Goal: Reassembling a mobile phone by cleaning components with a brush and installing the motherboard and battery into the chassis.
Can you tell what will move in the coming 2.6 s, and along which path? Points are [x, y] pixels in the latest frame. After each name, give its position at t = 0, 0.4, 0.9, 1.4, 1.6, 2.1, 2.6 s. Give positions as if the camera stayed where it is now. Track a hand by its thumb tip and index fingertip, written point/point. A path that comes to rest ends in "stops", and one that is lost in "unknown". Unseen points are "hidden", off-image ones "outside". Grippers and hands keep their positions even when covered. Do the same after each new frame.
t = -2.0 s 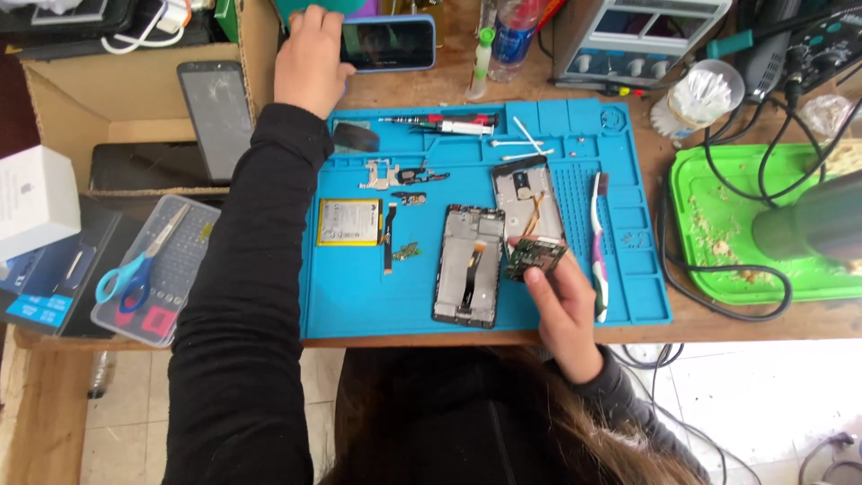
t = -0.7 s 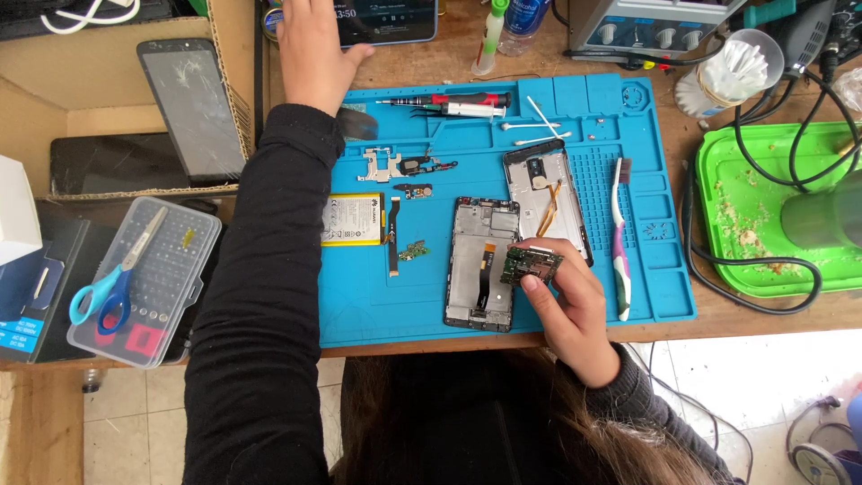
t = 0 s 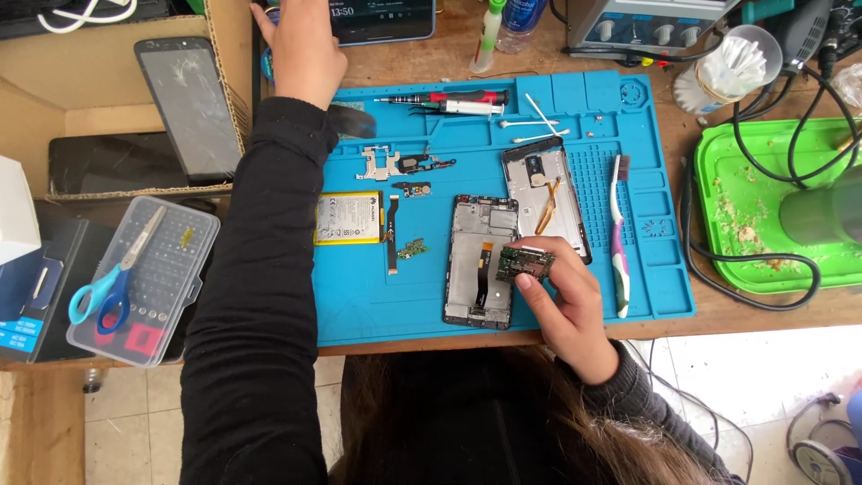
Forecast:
smartphone in blue case: [380, 18] [382, 21] [381, 24] [380, 27] [381, 28] [389, 32] [395, 36]
left hand: [319, 37]/outside [363, 41]/outside unknown
right hand: [523, 275]/[513, 258] [520, 277]/[511, 262] [520, 278]/[511, 266] [520, 278]/[512, 262] [526, 279]/[517, 269] stops

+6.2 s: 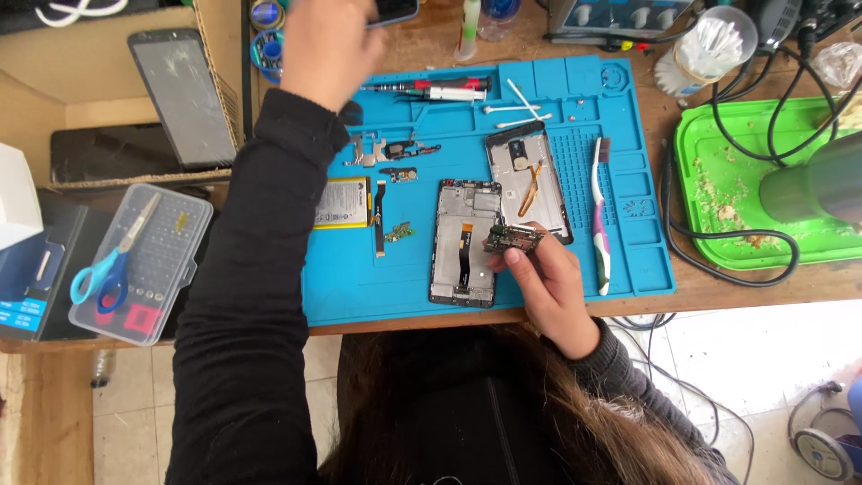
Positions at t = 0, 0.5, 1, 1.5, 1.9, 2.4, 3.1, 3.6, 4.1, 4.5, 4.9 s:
green phone motherboard: [513, 240] [516, 243] [528, 234] [516, 232] [513, 233] [510, 234] [502, 238] [515, 228] [530, 214] [462, 195] [456, 159]
right hand: [512, 252]/[498, 251] [517, 254]/[506, 258] [523, 248]/[515, 256] [514, 247]/[509, 260] [511, 245]/[505, 257] [509, 248]/[502, 260] [504, 253]/[499, 265] [513, 238]/[504, 248] [524, 239]/[518, 226] [485, 226]/[474, 195] [488, 153]/[485, 129]

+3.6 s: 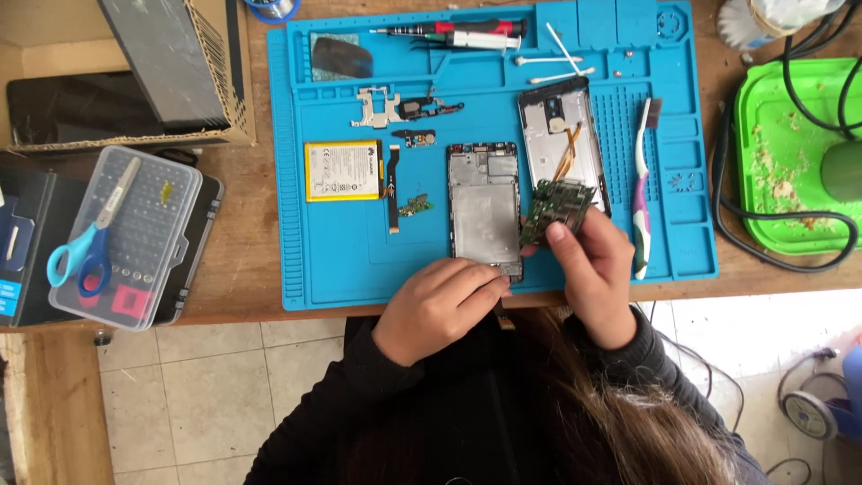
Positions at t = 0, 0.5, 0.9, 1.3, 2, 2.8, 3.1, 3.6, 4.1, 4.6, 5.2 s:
green phone motherboard: [558, 212] [573, 194] [506, 176] [495, 128] [486, 132] [480, 130] [502, 130] [469, 92] [479, 116] [480, 118] [490, 140]
left hand: [504, 289]/[508, 284] [473, 303]/[477, 274] [515, 178]/[509, 164] [481, 124]/[492, 121] [482, 127]/[492, 131] [479, 138]/[484, 132] [482, 130]/[500, 141] [476, 128]/[474, 116] [484, 146]/[488, 128] [483, 148]/[486, 132] [424, 126]/[413, 48]
right hand: [555, 224]/[542, 234] [564, 222]/[557, 207] [529, 212]/[518, 175] [533, 121]/[531, 91] [525, 125]/[528, 103] [516, 146]/[527, 105] [536, 112]/[551, 71] [502, 139]/[524, 77] [506, 133]/[517, 84] [498, 145]/[510, 90] [517, 165]/[531, 110]

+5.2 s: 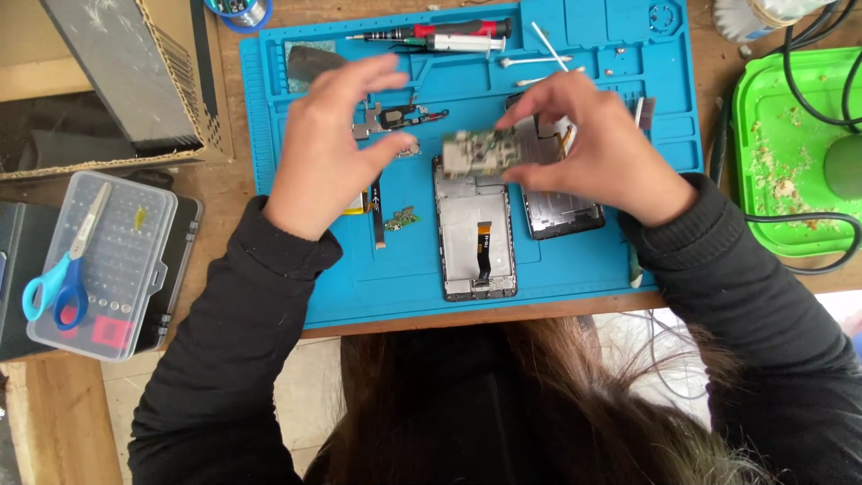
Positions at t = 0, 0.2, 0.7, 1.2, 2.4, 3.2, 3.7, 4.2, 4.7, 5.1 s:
green phone motherboard: [481, 152] [473, 172] stops
left hand: [410, 140]/[394, 61] [428, 184]/[428, 99] [445, 206]/[453, 144] [449, 195]/[453, 152] [446, 200]/[451, 151] [436, 211]/[447, 150] [435, 211]/[449, 150] [449, 234]/[452, 144] [457, 231]/[457, 148] [457, 231]/[460, 147]
right hand: [510, 176]/[522, 120] [502, 196]/[522, 149] [502, 205]/[495, 155] [503, 191]/[490, 167] [550, 162]/[504, 162] [524, 190]/[496, 141] [534, 235]/[476, 146] [520, 243]/[488, 121] [519, 294]/[464, 152] [514, 293]/[466, 156]

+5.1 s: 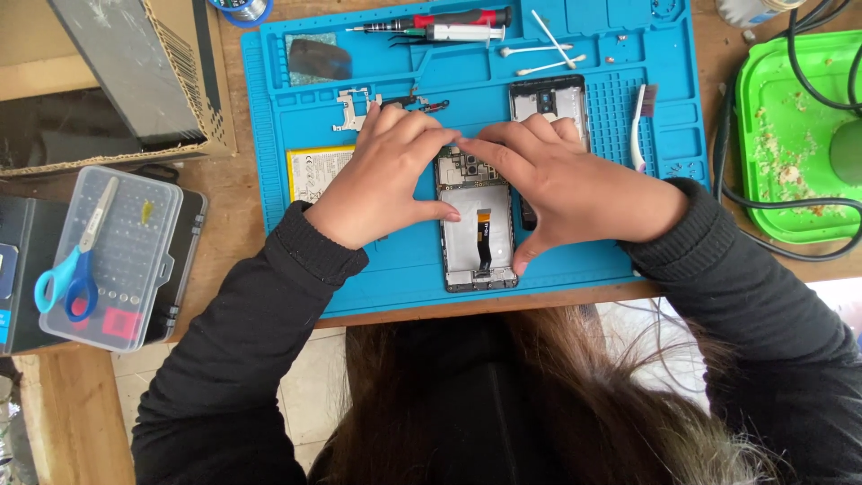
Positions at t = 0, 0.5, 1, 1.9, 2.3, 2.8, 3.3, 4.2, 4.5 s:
yellow-edged phone battery: [315, 174] [315, 174] [315, 174] [315, 174] [315, 174] [315, 174] [337, 177] [362, 151] [440, 176]
left hand: [457, 221]/[458, 136] [455, 224]/[455, 141] [458, 183]/[451, 149] [456, 176]/[448, 148] [463, 211]/[455, 143] [428, 172]/[418, 110] [359, 165]/[355, 130] [347, 119]/[338, 98] [423, 145]/[432, 125]
right hand: [513, 282]/[464, 145] [513, 276]/[461, 144] [507, 273]/[461, 148] [492, 277]/[494, 248] [482, 280]/[509, 277] [482, 278]/[509, 271] [486, 271]/[512, 270] [499, 329]/[497, 270] [487, 308]/[477, 284]

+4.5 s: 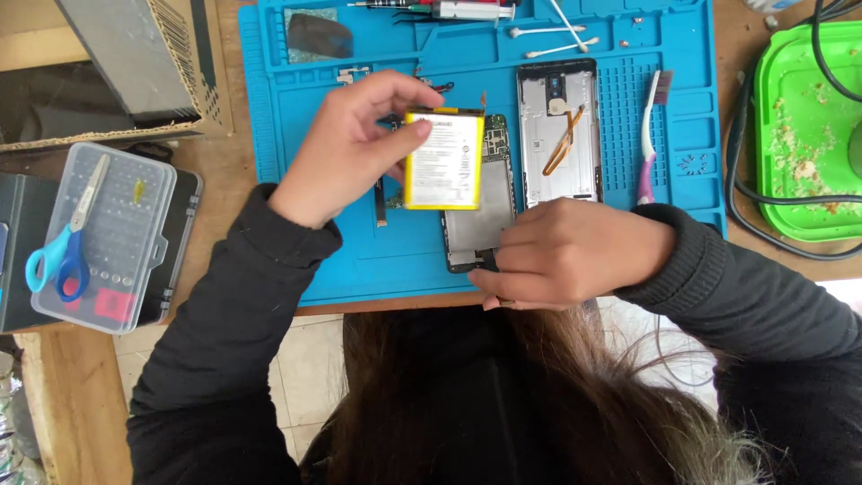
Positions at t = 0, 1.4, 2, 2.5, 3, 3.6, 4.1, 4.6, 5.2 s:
yellow-edged phone battery: [443, 160] [480, 207] stops
left hand: [427, 128]/[436, 107] [468, 207]/[468, 176] [448, 157]/[438, 137] [467, 215]/[471, 185] [471, 227]/[481, 178] [479, 227]/[480, 162] [484, 225]/[488, 159] [487, 227]/[487, 156] [472, 203]/[480, 155]
right hand: [488, 300]/[478, 275] [482, 318]/[486, 301] [531, 205]/[537, 189] [510, 169]/[496, 154] [502, 164]/[500, 153] [489, 162]/[499, 146] [490, 165]/[497, 148] [496, 162]/[511, 160] [516, 151]/[504, 134]

